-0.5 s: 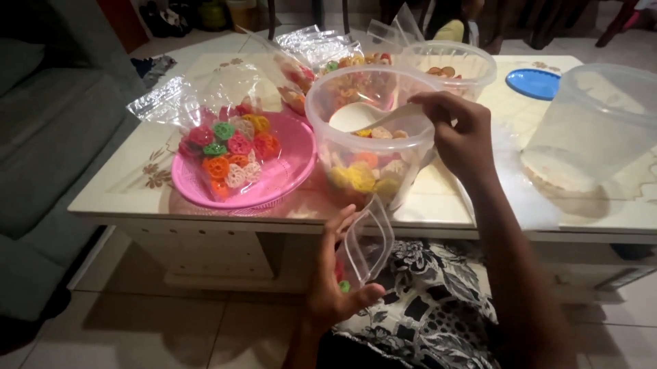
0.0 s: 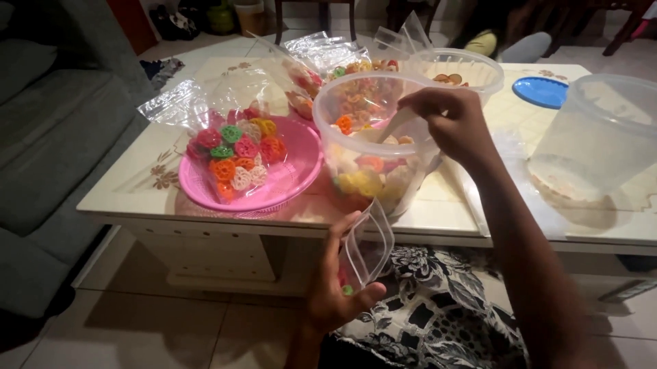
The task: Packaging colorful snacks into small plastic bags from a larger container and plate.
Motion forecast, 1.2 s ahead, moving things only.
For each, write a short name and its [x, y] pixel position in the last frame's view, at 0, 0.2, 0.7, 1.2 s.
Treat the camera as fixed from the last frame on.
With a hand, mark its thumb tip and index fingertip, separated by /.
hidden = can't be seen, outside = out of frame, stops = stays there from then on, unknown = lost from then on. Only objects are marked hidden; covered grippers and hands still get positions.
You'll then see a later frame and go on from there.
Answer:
right hand: [426, 111]/[399, 103] [430, 114]/[403, 100] [408, 128]/[387, 132] [409, 116]/[411, 120]

